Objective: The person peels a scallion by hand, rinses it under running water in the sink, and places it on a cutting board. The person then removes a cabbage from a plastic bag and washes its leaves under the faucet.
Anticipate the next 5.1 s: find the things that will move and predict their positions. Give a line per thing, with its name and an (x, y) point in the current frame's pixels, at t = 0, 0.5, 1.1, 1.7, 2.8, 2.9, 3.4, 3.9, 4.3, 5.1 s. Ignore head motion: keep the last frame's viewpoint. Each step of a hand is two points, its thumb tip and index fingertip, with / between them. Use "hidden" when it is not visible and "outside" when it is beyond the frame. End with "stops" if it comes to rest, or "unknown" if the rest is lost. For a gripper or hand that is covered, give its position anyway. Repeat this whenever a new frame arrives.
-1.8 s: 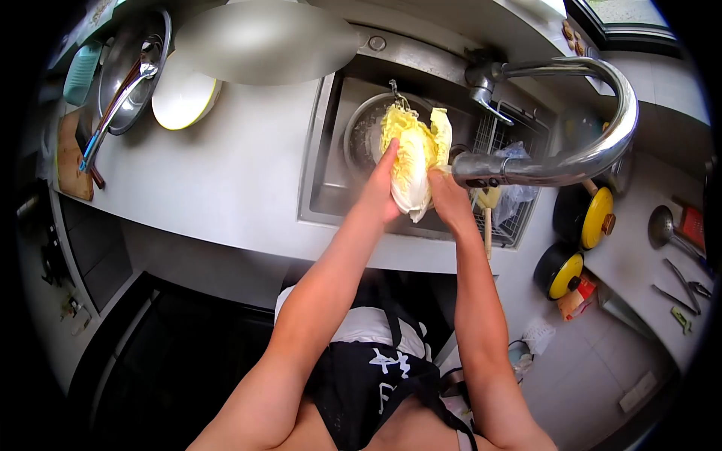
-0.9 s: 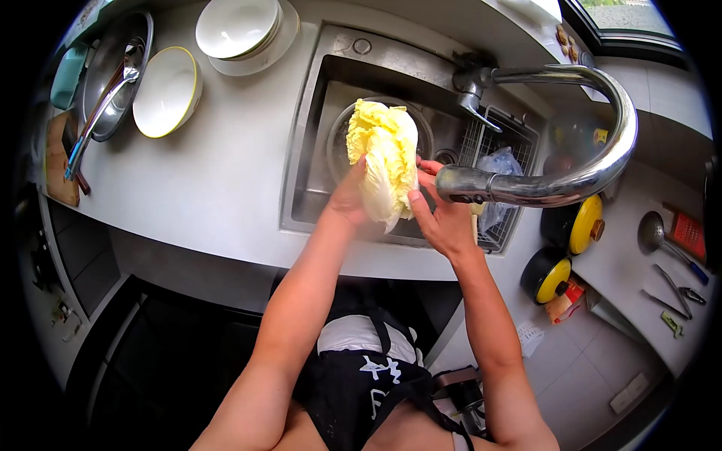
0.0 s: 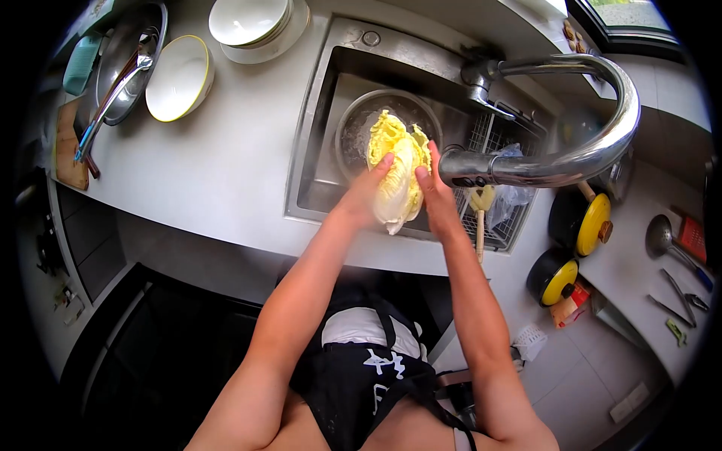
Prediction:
napa cabbage leaves: (398, 169) (378, 145) (386, 150) (384, 182) (371, 189) (369, 188) (362, 179) (365, 188) (370, 199) (377, 217)
left hand: (386, 150)/(403, 151) (364, 167)/(326, 124) (386, 167)/(347, 136) (389, 195)/(336, 156) (361, 171)/(365, 153) (360, 175)/(360, 151) (348, 168)/(356, 152) (353, 173)/(357, 155) (362, 187)/(370, 168) (377, 212)/(379, 187)
right hand: (411, 167)/(426, 143) (393, 210)/(435, 151) (406, 184)/(412, 159) (416, 187)/(394, 166) (419, 189)/(392, 168) (409, 190)/(390, 167) (392, 188)/(382, 166) (377, 193)/(377, 175) (400, 203)/(386, 187) (398, 209)/(406, 186)

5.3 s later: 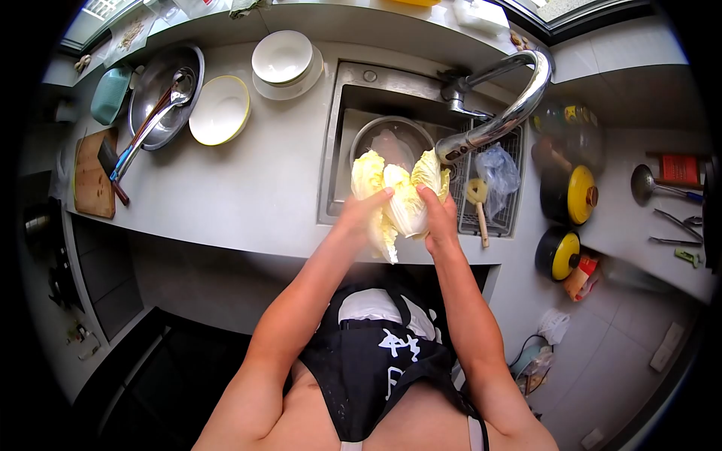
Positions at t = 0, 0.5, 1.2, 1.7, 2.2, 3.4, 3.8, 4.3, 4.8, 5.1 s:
napa cabbage leaves: (397, 198) (392, 188) (392, 180) (381, 159) (399, 155) (406, 213) (406, 225) (410, 208) (408, 203) (395, 200)
left hand: (393, 189)/(390, 177) (397, 186)/(389, 170) (389, 182)/(377, 158) (379, 174)/(358, 143) (391, 168)/(378, 134) (360, 206)/(375, 174) (393, 189)/(393, 173) (397, 189)/(395, 175) (390, 201)/(376, 181) (385, 197)/(375, 179)
right hand: (419, 184)/(421, 173) (413, 185)/(412, 173) (416, 180)/(414, 169) (412, 170)/(421, 139) (420, 166)/(429, 143) (447, 227)/(421, 195) (429, 248)/(401, 216) (430, 214)/(405, 195) (437, 207)/(406, 191) (412, 204)/(392, 190)

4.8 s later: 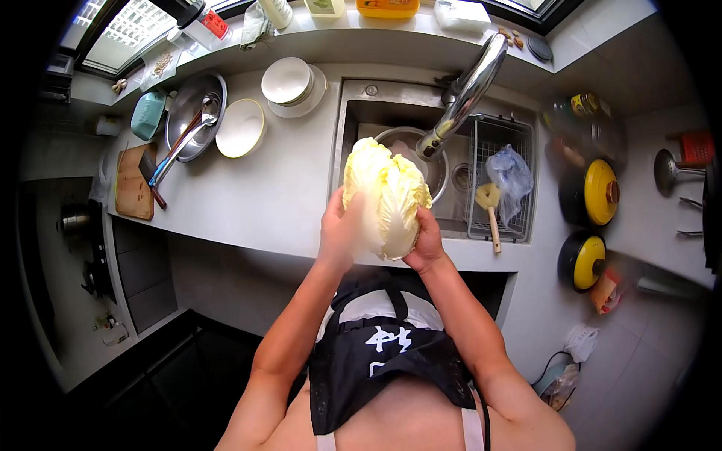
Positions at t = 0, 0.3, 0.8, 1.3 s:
napa cabbage leaves: (386, 198) (375, 197) (395, 195) (334, 201)
left hand: (362, 195)/(357, 180) (362, 193)/(358, 179) (377, 194)/(380, 180) (302, 203)/(319, 189)
right hand: (414, 201)/(388, 190) (387, 199)/(375, 189) (408, 203)/(397, 193) (338, 206)/(337, 194)

